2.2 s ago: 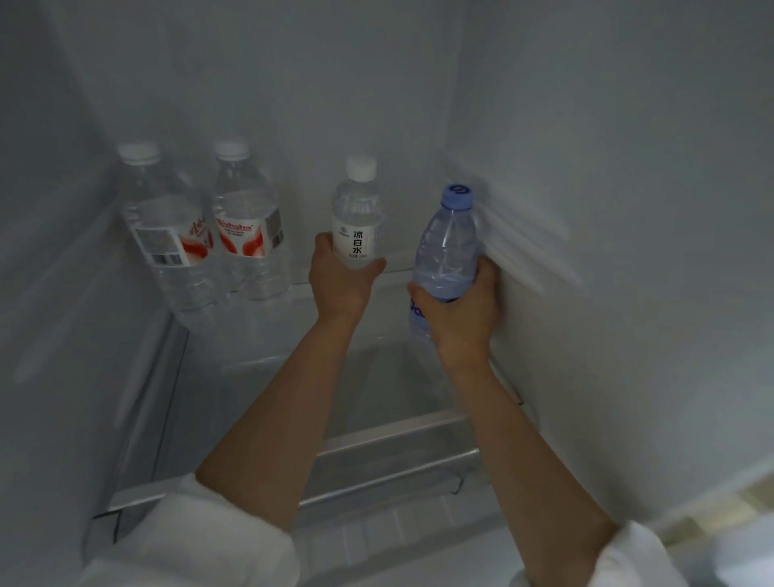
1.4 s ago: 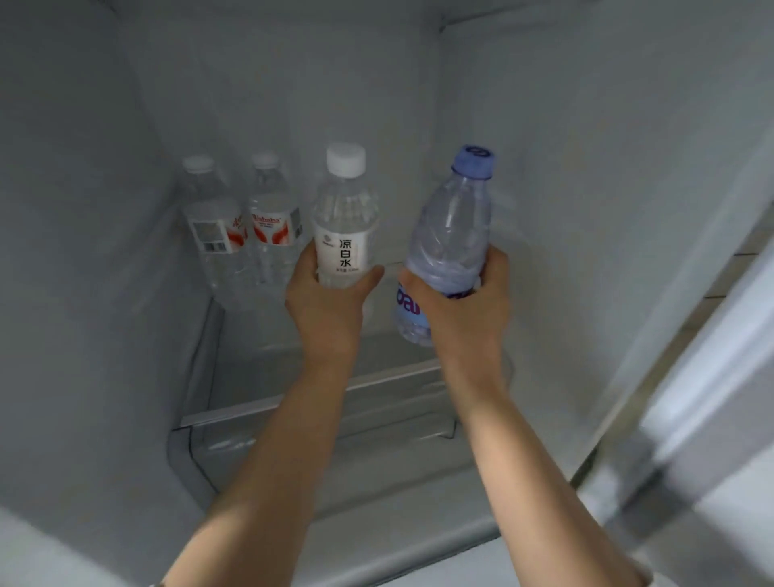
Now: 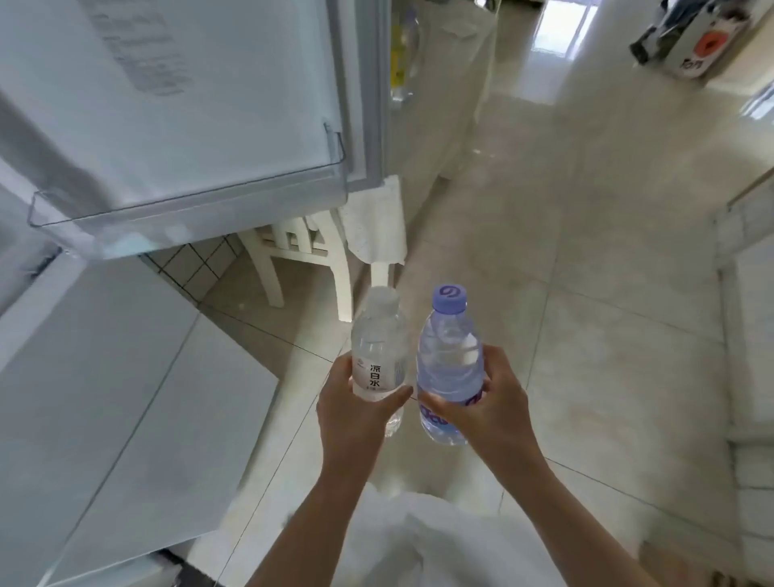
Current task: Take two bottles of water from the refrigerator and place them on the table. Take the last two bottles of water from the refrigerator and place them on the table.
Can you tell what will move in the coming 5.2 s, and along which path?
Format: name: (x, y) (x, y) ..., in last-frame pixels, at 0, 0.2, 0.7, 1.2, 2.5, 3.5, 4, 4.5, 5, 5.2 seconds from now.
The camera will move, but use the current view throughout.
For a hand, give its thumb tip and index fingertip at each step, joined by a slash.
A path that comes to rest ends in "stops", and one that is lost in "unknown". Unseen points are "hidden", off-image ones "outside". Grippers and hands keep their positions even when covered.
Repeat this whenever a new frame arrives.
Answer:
clear water bottle with white label: (380, 361) (451, 340) (487, 222) (498, 135) (369, 82) (361, 100) stops
blue-tinted water bottle with blue cap: (450, 363) (523, 355) (539, 235) (554, 152) (392, 78) (379, 88) (376, 101) stops
left hand: (413, 394)/(379, 361) (478, 376)/(446, 344) (503, 250)/(478, 228) (518, 154)/(493, 150) (391, 89)/(371, 90) (378, 99)/(353, 107) (378, 112)/(358, 111) (439, 122)/(426, 115) (508, 173)/(499, 167) (541, 218)/(535, 215)
right hand: (413, 400)/(455, 352) (496, 376)/(534, 345) (520, 240)/(551, 223) (540, 152)/(562, 140) (396, 78)/(394, 64) (380, 94)/(376, 65) (398, 103)/(392, 92) (438, 97)/(425, 93) (492, 143)/(473, 147) (519, 188)/(499, 195)

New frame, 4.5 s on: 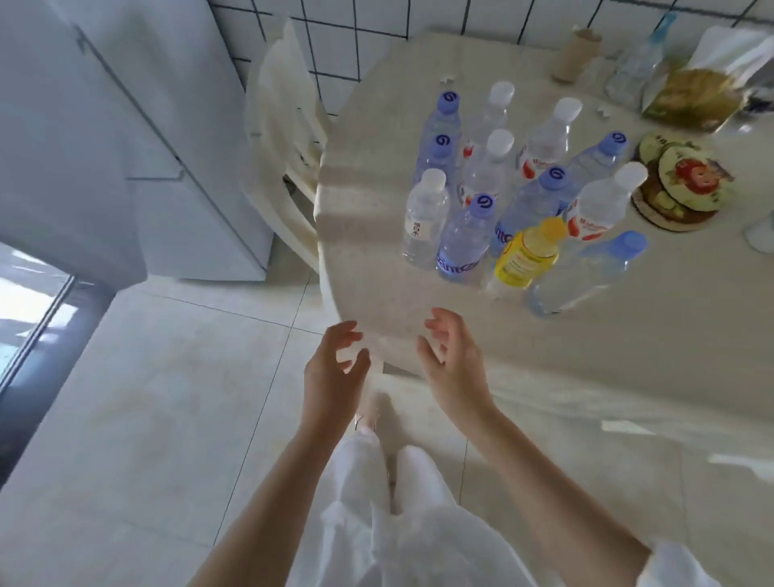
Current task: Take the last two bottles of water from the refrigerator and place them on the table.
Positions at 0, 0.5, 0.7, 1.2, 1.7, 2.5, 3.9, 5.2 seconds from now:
left hand: (363, 352)/(359, 325) (200, 503)/(170, 481) (85, 579)/(38, 566) outside outside outside outside outside
right hand: (417, 338)/(431, 313) (224, 459)/(223, 422) (85, 527)/(82, 485) outside outside outside outside outside

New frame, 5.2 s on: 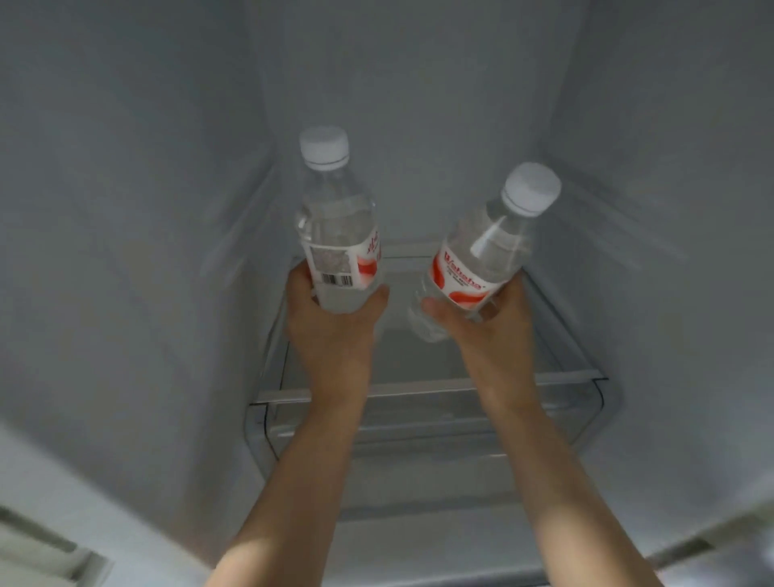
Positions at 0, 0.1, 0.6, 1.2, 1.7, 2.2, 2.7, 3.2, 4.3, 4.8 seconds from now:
clear water bottle with red and white label: (342, 248) (355, 267) (375, 485) outside hidden hidden hidden hidden outside outside
clear water bottle with red and white label: (475, 260) (490, 289) outside hidden hidden hidden hidden hidden outside outside
left hand: (388, 285)/(338, 257) (400, 310)/(352, 283) (409, 579)/(367, 515) unknown
right hand: (423, 302)/(470, 256) (433, 335)/(481, 283) outside unknown

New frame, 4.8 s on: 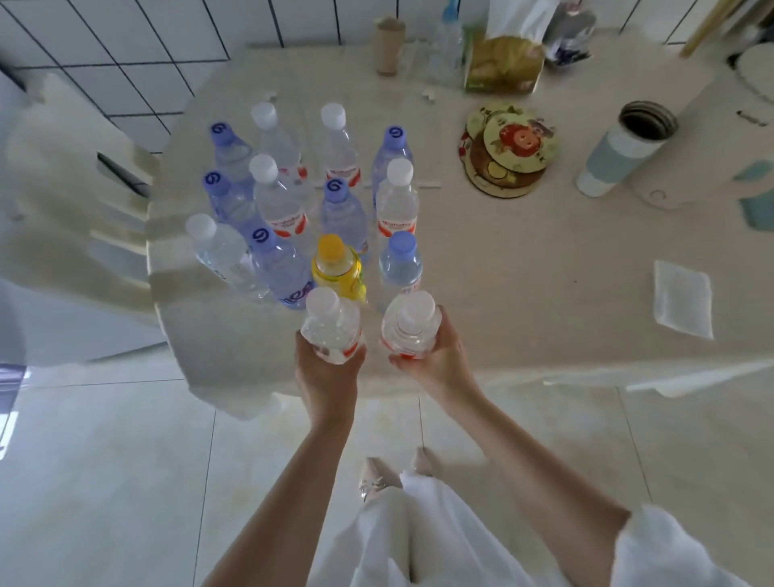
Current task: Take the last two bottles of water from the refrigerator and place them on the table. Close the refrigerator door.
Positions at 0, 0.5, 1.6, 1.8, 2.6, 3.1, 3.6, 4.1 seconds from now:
left hand: (367, 348)/(330, 328) (369, 345)/(329, 322) (346, 443)/(341, 419) (323, 531)/(318, 505) outside outside outside outside
right hand: (389, 361)/(411, 319) (376, 350)/(400, 312) (421, 412)/(423, 391) (405, 473)/(403, 438) outside outside outside outside

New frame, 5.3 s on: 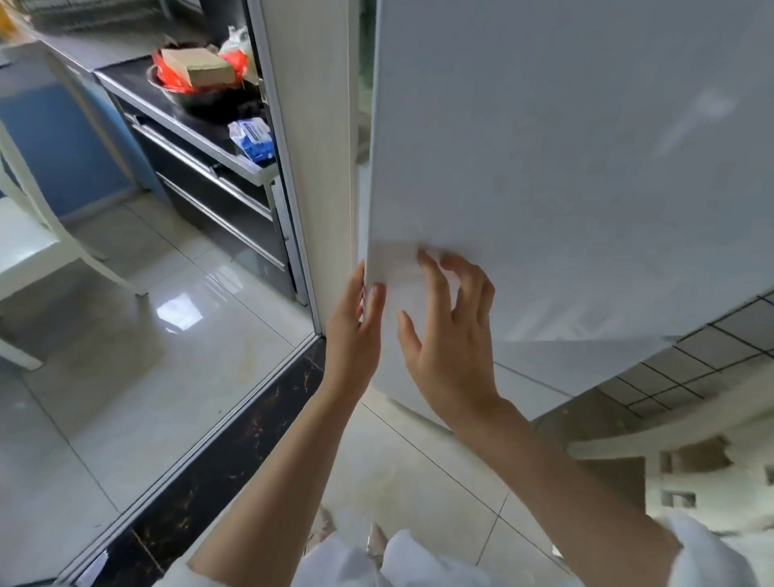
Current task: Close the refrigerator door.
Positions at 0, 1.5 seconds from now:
white refrigerator door: (562, 176) (559, 108)
left hand: (380, 283)/(374, 259) (413, 176)/(412, 172)
right hand: (407, 307)/(430, 254) (469, 189)/(435, 167)

